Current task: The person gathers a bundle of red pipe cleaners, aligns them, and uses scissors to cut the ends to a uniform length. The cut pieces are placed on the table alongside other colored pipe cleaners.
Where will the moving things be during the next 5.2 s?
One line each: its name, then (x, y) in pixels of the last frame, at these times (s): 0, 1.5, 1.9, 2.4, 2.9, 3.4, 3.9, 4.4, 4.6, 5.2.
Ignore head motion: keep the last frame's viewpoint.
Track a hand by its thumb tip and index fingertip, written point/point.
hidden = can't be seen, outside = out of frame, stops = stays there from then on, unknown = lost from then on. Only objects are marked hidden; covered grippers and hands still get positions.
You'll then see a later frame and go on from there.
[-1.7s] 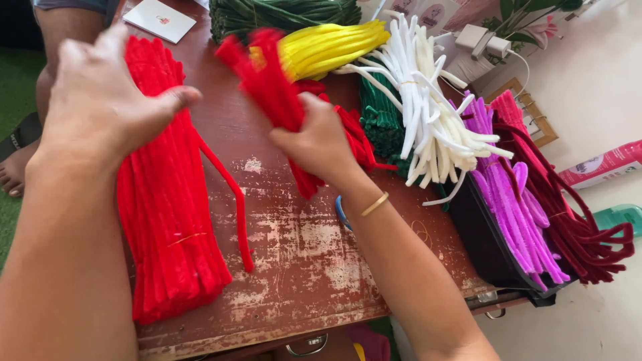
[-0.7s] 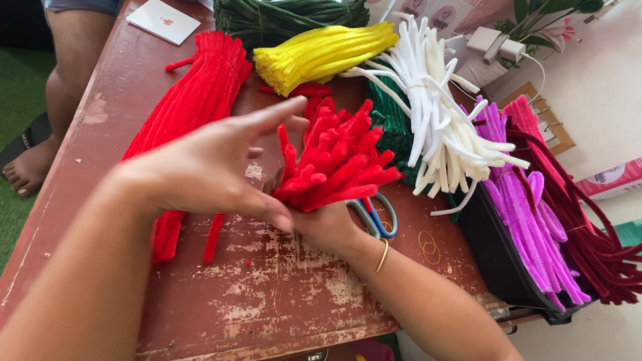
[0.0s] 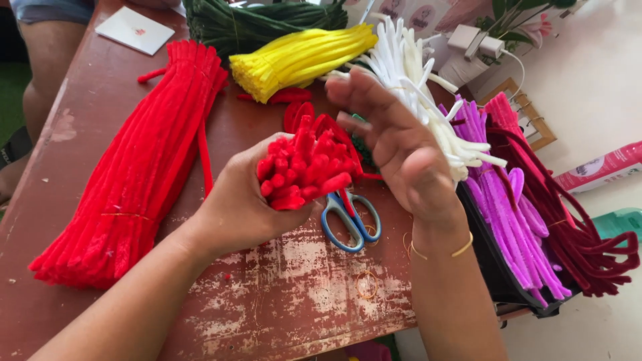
small bunch of red pipe cleaners: (301, 172) (233, 155) (249, 153) (248, 183) (271, 204) (283, 188) (284, 193) (289, 206) (292, 210) (295, 203)
left hand: (325, 207)/(315, 156) (280, 148)/(254, 144) (280, 144)/(216, 135) (279, 208)/(319, 166) (276, 211)/(271, 204) (304, 208)/(276, 202) (303, 215)/(281, 201) (303, 215)/(308, 192) (305, 222)/(307, 192) (306, 215)/(311, 183)
right hand: (408, 173)/(346, 83) (248, 236)/(250, 202) (287, 228)/(297, 222) (314, 219)/(330, 216) (326, 232)/(315, 197) (316, 215)/(329, 186) (318, 214)/(332, 195) (343, 211)/(358, 195) (334, 222)/(334, 201) (354, 195)/(360, 190)

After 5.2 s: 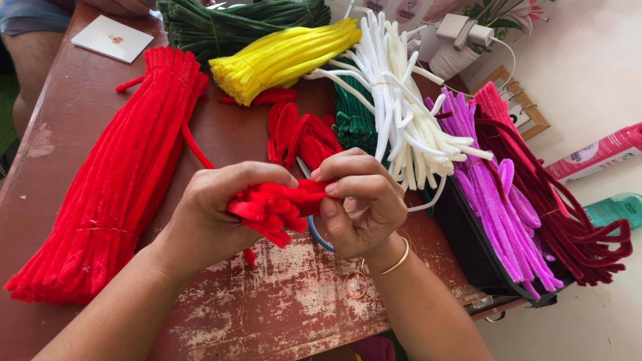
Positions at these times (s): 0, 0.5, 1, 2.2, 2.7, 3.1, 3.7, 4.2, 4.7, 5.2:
small bunch of red pipe cleaners: (271, 208) (272, 213) (274, 214) (282, 216) (272, 183) (248, 168) (224, 148) (239, 154) (234, 155) (243, 165)
blue-handled scissors: (317, 209) (317, 209) (317, 209) (317, 209) (317, 209) (324, 202) (357, 254) (339, 241) (300, 203) (289, 154)
left hand: (286, 219)/(288, 186) (292, 225)/(294, 191) (293, 224)/(294, 194) (297, 227)/(303, 192) (288, 209)/(288, 161) (284, 186)/(268, 169) (264, 146)/(229, 162) (278, 165)/(250, 166) (260, 163)/(250, 147) (250, 167)/(253, 158)
right hand: (328, 198)/(334, 192) (307, 241)/(310, 205) (320, 216)/(323, 208) (319, 213)/(314, 201) (363, 187)/(354, 151) (327, 235)/(339, 205) (390, 294)/(380, 262) (441, 327)/(318, 301) (386, 282)/(282, 262) (353, 214)/(287, 216)

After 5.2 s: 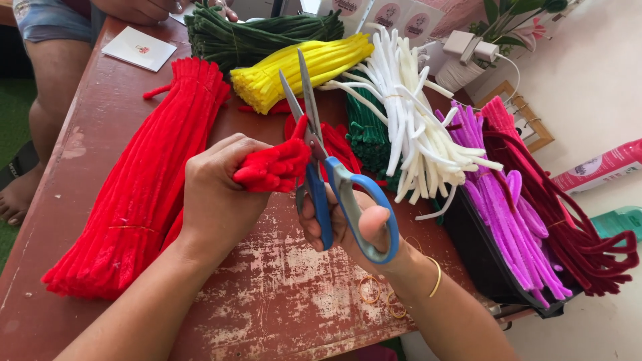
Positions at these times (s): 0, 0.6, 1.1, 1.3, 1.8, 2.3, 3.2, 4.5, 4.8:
small bunch of red pipe cleaners: (267, 168) (223, 145) (240, 151) (261, 159) (257, 158) (234, 153) (227, 150) (242, 158) (234, 151)
blue-handled scissors: (319, 158) (313, 199) (309, 193) (317, 180) (328, 178) (309, 206) (307, 205) (318, 205) (304, 212)
left hand: (273, 171)/(277, 163) (266, 151)/(218, 178) (282, 155)/(257, 158) (300, 170)/(284, 151) (297, 169)/(274, 164) (276, 155)/(235, 168) (268, 151)/(237, 163) (281, 174)/(230, 177) (271, 163)/(244, 154)
right hand: (379, 216)/(307, 218) (369, 249)/(302, 258) (353, 241)/(290, 245) (362, 240)/(288, 229) (327, 224)/(305, 236) (351, 251)/(299, 261) (350, 243)/(306, 259) (355, 248)/(308, 262) (344, 252)/(305, 273)

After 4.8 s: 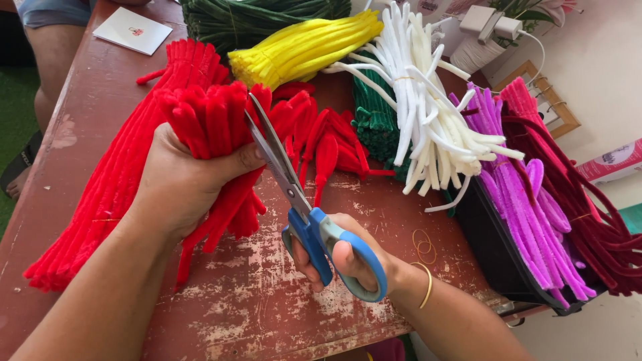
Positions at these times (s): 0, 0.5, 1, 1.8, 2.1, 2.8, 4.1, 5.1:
small bunch of red pipe cleaners: (226, 140) (256, 166) (252, 157) (258, 162) (257, 159) (237, 145) (266, 165) (244, 151)
blue-handled scissors: (301, 206) (315, 189) (321, 195) (317, 190) (325, 186) (305, 215) (322, 189) (308, 213)
left hand: (266, 153)/(238, 144) (301, 187)/(295, 169) (289, 175)/(246, 176) (302, 186)/(292, 175) (298, 173)/(288, 152) (277, 151)/(246, 164) (305, 178)/(293, 139) (281, 155)/(272, 120)
right hand: (343, 252)/(304, 270) (370, 253)/(294, 231) (350, 251)/(311, 253) (344, 235)/(300, 245) (338, 245)/(311, 247) (343, 266)/(296, 268) (322, 240)/(302, 247) (348, 268)/(299, 271)

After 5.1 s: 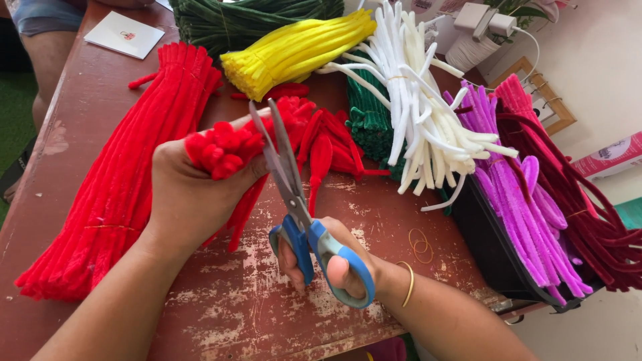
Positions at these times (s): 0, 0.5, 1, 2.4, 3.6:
small bunch of red pipe cleaners: (236, 152) (217, 143) (269, 180) (223, 143) (224, 139)
blue-handled scissors: (300, 214) (289, 218) (307, 202) (287, 218) (290, 220)
left hand: (273, 155)/(263, 121) (262, 143)/(247, 145) (283, 187)/(290, 147) (274, 152)/(261, 135) (263, 142)/(216, 173)
right hand: (339, 268)/(292, 271) (326, 271)/(287, 275) (320, 228)/(287, 254) (326, 271)/(288, 276) (315, 269)/(289, 277)

